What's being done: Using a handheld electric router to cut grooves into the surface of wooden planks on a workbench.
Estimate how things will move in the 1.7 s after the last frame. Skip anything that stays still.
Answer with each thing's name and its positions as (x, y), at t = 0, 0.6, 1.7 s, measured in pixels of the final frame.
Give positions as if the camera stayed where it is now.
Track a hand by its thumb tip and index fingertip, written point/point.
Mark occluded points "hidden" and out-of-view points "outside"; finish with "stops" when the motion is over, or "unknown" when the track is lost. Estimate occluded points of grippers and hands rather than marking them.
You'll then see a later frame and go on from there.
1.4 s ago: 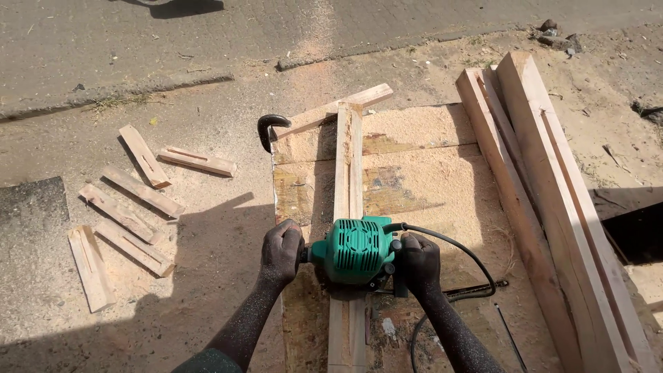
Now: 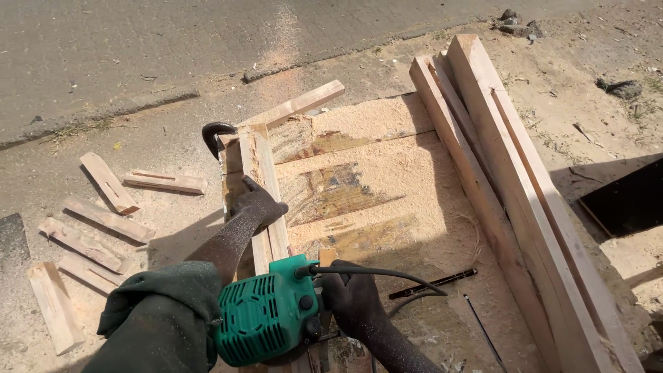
green electric router: (267, 314) (240, 331) (252, 370)
long grooved wooden plank: (269, 233) (248, 250) (200, 331)
left hand: (287, 203)/(242, 172) (243, 245)/(224, 223) outside
right hand: (328, 272)/(341, 288) (306, 281)/(318, 302) (321, 314)/(326, 332)

